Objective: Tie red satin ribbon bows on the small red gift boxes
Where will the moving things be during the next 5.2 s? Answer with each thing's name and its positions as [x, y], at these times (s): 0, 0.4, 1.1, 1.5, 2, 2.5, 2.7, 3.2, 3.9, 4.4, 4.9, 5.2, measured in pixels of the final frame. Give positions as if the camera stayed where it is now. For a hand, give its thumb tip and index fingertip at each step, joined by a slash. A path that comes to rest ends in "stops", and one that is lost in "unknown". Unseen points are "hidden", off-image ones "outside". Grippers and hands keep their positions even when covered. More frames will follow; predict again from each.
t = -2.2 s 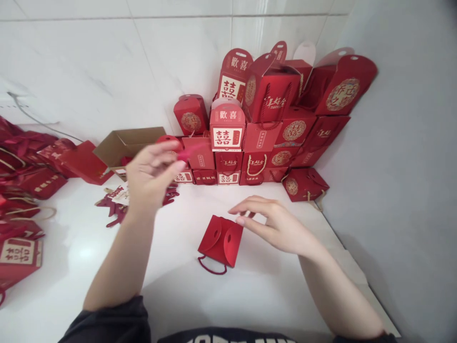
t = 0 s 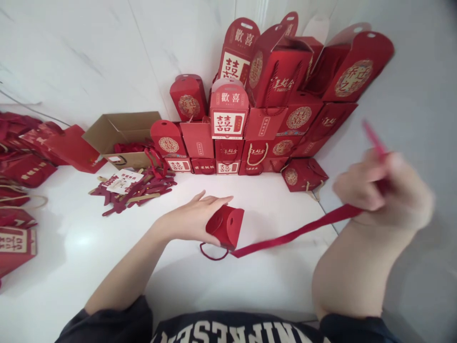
small red gift box with cord handle: [225, 226] [221, 216] [220, 218] [219, 216] stops
red satin ribbon: [318, 224] [273, 230] [272, 231] [259, 237] [250, 216] [255, 242] [255, 242] [239, 212] [236, 210] [230, 208] [225, 206] [225, 206]
left hand: [225, 246]/[235, 199] [225, 230]/[226, 196] [224, 208]/[227, 212] [211, 194]/[213, 199] [213, 213]/[215, 186] [201, 208]/[209, 188] [206, 209]/[210, 191] [199, 202]/[194, 208] [207, 210]/[205, 203] [207, 210]/[199, 216] [190, 210]/[187, 220] [186, 205]/[189, 215]
right hand: [401, 154]/[377, 181] [243, 209]/[260, 221] [237, 207]/[246, 219] [224, 199]/[221, 195] [241, 182]/[240, 181] [220, 204]/[215, 207] [218, 203]/[212, 206] [221, 198]/[217, 198] [240, 212]/[242, 215] [238, 211]/[240, 215] [245, 204]/[256, 210] [260, 190]/[264, 196]

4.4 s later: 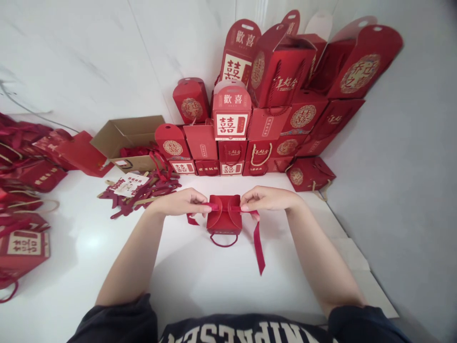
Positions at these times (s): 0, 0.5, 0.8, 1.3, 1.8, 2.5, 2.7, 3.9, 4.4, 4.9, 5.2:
small red gift box with cord handle: [224, 215] [224, 215] [224, 215] [224, 215] [224, 215] [224, 215] [224, 215] [230, 222] [233, 227] stops
red satin ribbon: [236, 209] [231, 208] [231, 207] [232, 207] [230, 175] [230, 179] [235, 180] [237, 176] [241, 180] [246, 178] [248, 174]
left hand: [213, 211]/[205, 218] [196, 212]/[193, 222] [192, 207]/[195, 217] [185, 175]/[193, 164] [225, 174]/[219, 163] [231, 170]/[223, 172] [239, 174]/[229, 176] [228, 216]/[235, 214] [231, 223]/[238, 219] [233, 224]/[238, 218] [233, 213]/[241, 217]
right hand: [243, 212]/[246, 216] [250, 205]/[262, 211] [266, 191]/[270, 197] [282, 168]/[273, 172] [245, 170]/[244, 165] [247, 160]/[241, 165] [250, 159]/[246, 165] [246, 134]/[252, 149] [247, 137]/[256, 150] [260, 135]/[263, 150] [259, 135]/[263, 151]

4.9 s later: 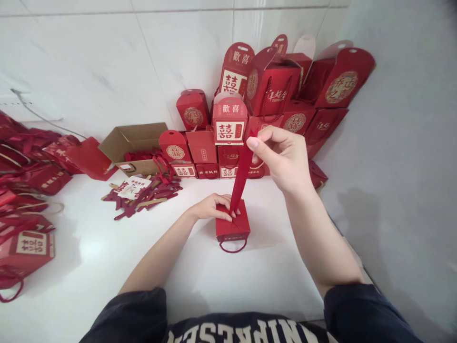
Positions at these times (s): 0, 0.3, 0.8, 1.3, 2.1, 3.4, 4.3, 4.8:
red satin ribbon: [241, 176] [244, 172] [243, 180] [248, 179] [240, 204] [255, 203] [231, 221] [229, 220]
left hand: [232, 222]/[236, 217] [232, 212]/[239, 216] [233, 224]/[237, 221] [234, 219]/[237, 220] [236, 223]/[235, 224] [237, 217]/[240, 219] stops
right hand: [252, 139]/[256, 152] [252, 139]/[256, 153] [249, 150]/[257, 165] [256, 151]/[264, 163] [252, 186]/[250, 195] [276, 195]/[274, 196] [191, 254]/[195, 259] [235, 201]/[235, 204]

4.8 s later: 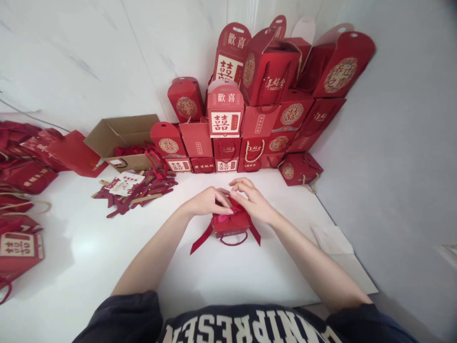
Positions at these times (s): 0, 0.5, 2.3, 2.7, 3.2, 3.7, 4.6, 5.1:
red satin ribbon: [226, 215] [230, 209] [230, 214] [232, 214] [228, 216] [232, 206] stops
left hand: [232, 213]/[232, 214] [231, 212]/[232, 212] [225, 214]/[229, 213] [225, 214]/[230, 214] [226, 214]/[229, 212] [226, 214]/[231, 211] [224, 211]/[231, 209] [222, 208]/[220, 203]
right hand: [231, 195]/[231, 199] [241, 210]/[243, 209] [237, 207]/[232, 208] [239, 207]/[232, 206] [239, 207]/[232, 205] [247, 189]/[242, 189] [245, 204]/[244, 204] [258, 206]/[246, 204]

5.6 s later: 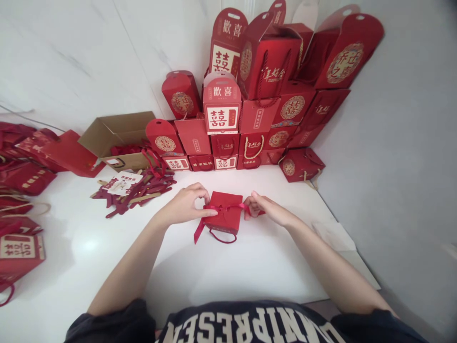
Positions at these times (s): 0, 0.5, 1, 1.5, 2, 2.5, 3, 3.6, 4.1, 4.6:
red satin ribbon: [224, 208] [225, 209] [224, 211] [222, 210] [218, 212] [214, 215] [215, 216] [215, 214] [215, 214] [222, 208]
left hand: [217, 213]/[208, 207] [214, 211]/[202, 217] [198, 223]/[197, 224] [226, 208]/[225, 211] [225, 215]/[218, 213] [225, 215]/[226, 210] [226, 212]/[221, 206] [223, 205]/[218, 206] [224, 202]/[219, 206] [222, 212]/[226, 207]
right hand: [251, 194]/[245, 212] [241, 208]/[249, 215] [241, 208]/[249, 216] [239, 208]/[247, 216] [242, 210]/[240, 213] [227, 211]/[216, 208] [226, 202]/[226, 203] [225, 210]/[226, 208] [232, 210]/[225, 215] [231, 209]/[228, 211]

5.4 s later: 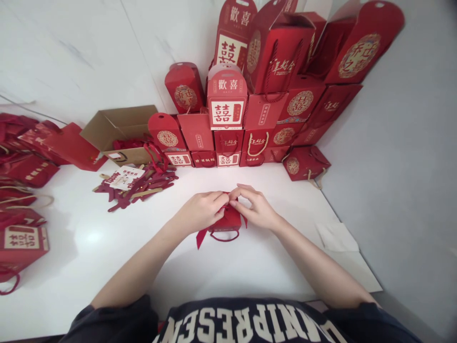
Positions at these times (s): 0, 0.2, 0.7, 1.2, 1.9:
left hand: [221, 207]/[224, 206] [222, 208]/[223, 209] [221, 211]/[225, 212] [219, 209]/[224, 210] [222, 209]/[212, 210]

